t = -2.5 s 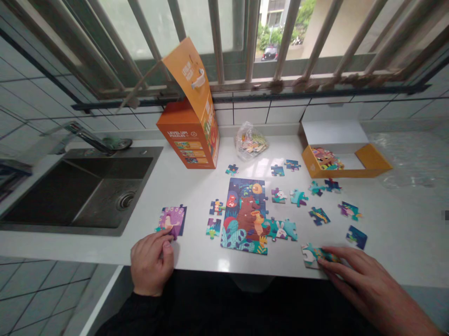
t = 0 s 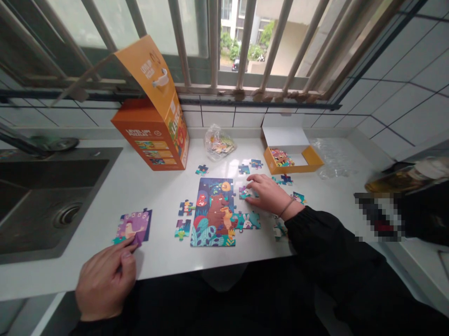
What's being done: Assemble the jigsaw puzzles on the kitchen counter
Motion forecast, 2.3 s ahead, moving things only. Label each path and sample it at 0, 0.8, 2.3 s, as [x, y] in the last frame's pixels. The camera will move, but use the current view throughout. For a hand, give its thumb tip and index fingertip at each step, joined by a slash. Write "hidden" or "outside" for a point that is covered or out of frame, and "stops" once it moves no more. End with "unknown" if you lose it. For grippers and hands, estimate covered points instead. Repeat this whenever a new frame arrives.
purple puzzle piece with white rabbit: [246, 192] [249, 242] [245, 194]
right hand: [248, 198]/[247, 189] [254, 250]/[252, 235] [264, 198]/[263, 189]

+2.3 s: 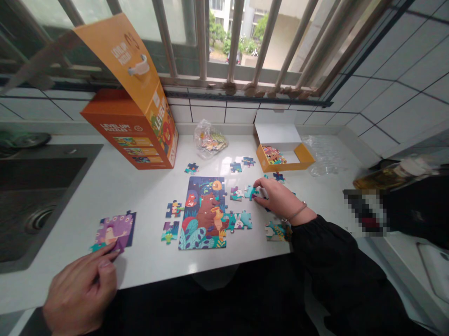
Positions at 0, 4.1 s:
teal puzzle piece: [250, 192] [252, 203]
right hand: [256, 197]/[255, 189] [251, 239]/[248, 239]

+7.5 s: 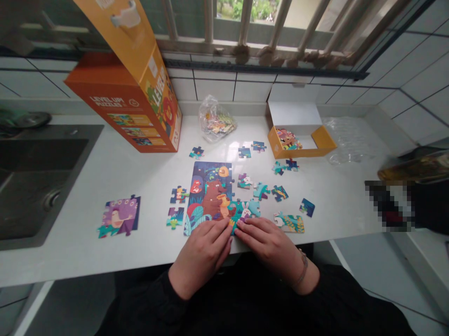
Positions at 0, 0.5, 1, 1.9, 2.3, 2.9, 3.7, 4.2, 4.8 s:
teal puzzle piece: [262, 191] [262, 191] [262, 191] [261, 194] [265, 197] [254, 224] [254, 224] [253, 225] [266, 209]
left hand: [229, 240]/[235, 228] [240, 243]/[244, 225] [244, 246]/[250, 220] [240, 241]/[245, 220] [239, 240]/[246, 220] [239, 240]/[246, 223] [244, 247]/[253, 226] [245, 249]/[251, 231] [244, 249]/[250, 234]
right hand: [247, 240]/[234, 233] [274, 232]/[267, 227] [290, 226]/[284, 218] [267, 198]/[266, 191] [271, 202]/[270, 195] [262, 232]/[259, 225] [262, 233]/[256, 232] [262, 234]/[257, 234] [273, 218]/[269, 218]

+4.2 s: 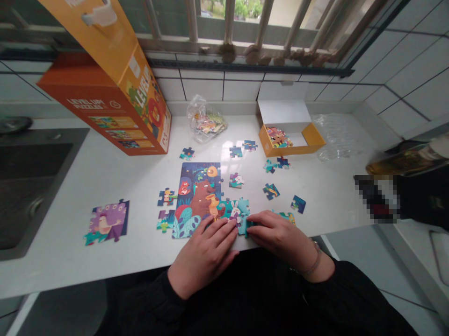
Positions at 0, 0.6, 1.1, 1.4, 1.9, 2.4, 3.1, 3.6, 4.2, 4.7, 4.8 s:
purple puzzle piece with white rabbit: [236, 181] [236, 181] [236, 181] [236, 181] [239, 190] [242, 223] [250, 225] stops
teal puzzle piece: [244, 225] [256, 208] [254, 174] stops
joined puzzle strip with white and yellow pattern: [286, 218] [286, 218] [286, 218] [286, 218] [286, 218] [282, 219] [279, 219] [272, 224] [267, 223] stops
left hand: [236, 249]/[242, 231] [235, 249]/[241, 234] [232, 248]/[238, 236] [232, 247]/[238, 237] [232, 247]/[238, 237] [233, 249]/[242, 231] [243, 252]/[246, 229] [245, 252]/[250, 228] [245, 251]/[252, 229] [246, 247]/[255, 230] [247, 247]/[255, 230]
right hand: [252, 234]/[248, 234] [263, 217]/[259, 217] [261, 179]/[258, 182] [242, 188]/[242, 181] [244, 197]/[243, 189] [250, 231]/[242, 225] [287, 219]/[283, 212] [270, 231]/[265, 223] [263, 230]/[256, 226] stops

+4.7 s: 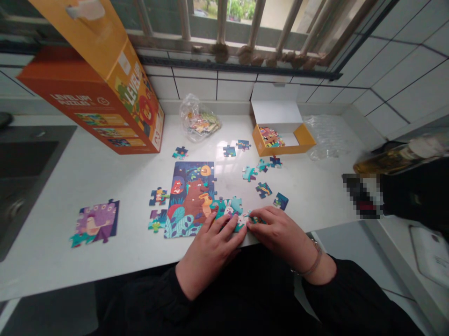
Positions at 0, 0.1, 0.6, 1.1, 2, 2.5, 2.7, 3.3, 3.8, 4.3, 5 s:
teal puzzle piece: [250, 174] [250, 174] [250, 174] [249, 174] [248, 179] [252, 197] [251, 205] [248, 209] [249, 210] [251, 210] [252, 205]
left hand: [239, 246]/[248, 229] [239, 246]/[248, 229] [243, 253]/[252, 231] [236, 248]/[235, 219] stops
right hand: [254, 228]/[248, 227] [254, 229]/[247, 227] [271, 198]/[264, 193] [253, 178]/[251, 174] [255, 183]/[252, 175] [256, 205]/[250, 190] [257, 211]/[251, 196] [250, 217]/[251, 201] [253, 221]/[246, 206] [254, 220]/[245, 201] [253, 198]/[255, 201]

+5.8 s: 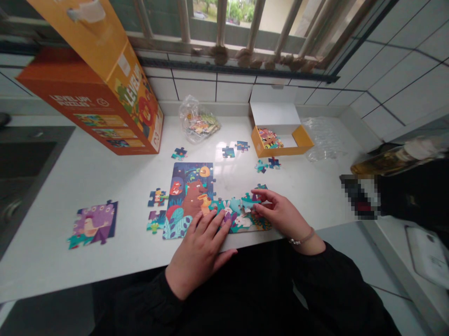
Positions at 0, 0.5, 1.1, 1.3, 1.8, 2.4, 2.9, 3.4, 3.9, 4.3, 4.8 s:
navy puzzle piece with yellow streak: [261, 189] [261, 189] [261, 189] [261, 189] [261, 189] [261, 189] [261, 189] [285, 180] [295, 183] stops
left hand: [234, 248]/[233, 220] [235, 249]/[233, 220] [249, 243]/[247, 213] [250, 243]/[248, 214] [244, 230]/[248, 215] [232, 248]/[237, 238] [234, 249]/[235, 235] [233, 249]/[234, 235] [229, 255]/[231, 240] [115, 252]/[124, 231] [104, 288]/[91, 252]
right hand: [254, 204]/[252, 193] [253, 204]/[251, 200] [253, 205]/[250, 202] [269, 191]/[266, 190] [278, 204]/[277, 192] [284, 207]/[279, 194] [278, 204]/[268, 188] [293, 195]/[281, 183] [282, 201]/[278, 191] [279, 204]/[278, 198] [280, 203]/[278, 198]

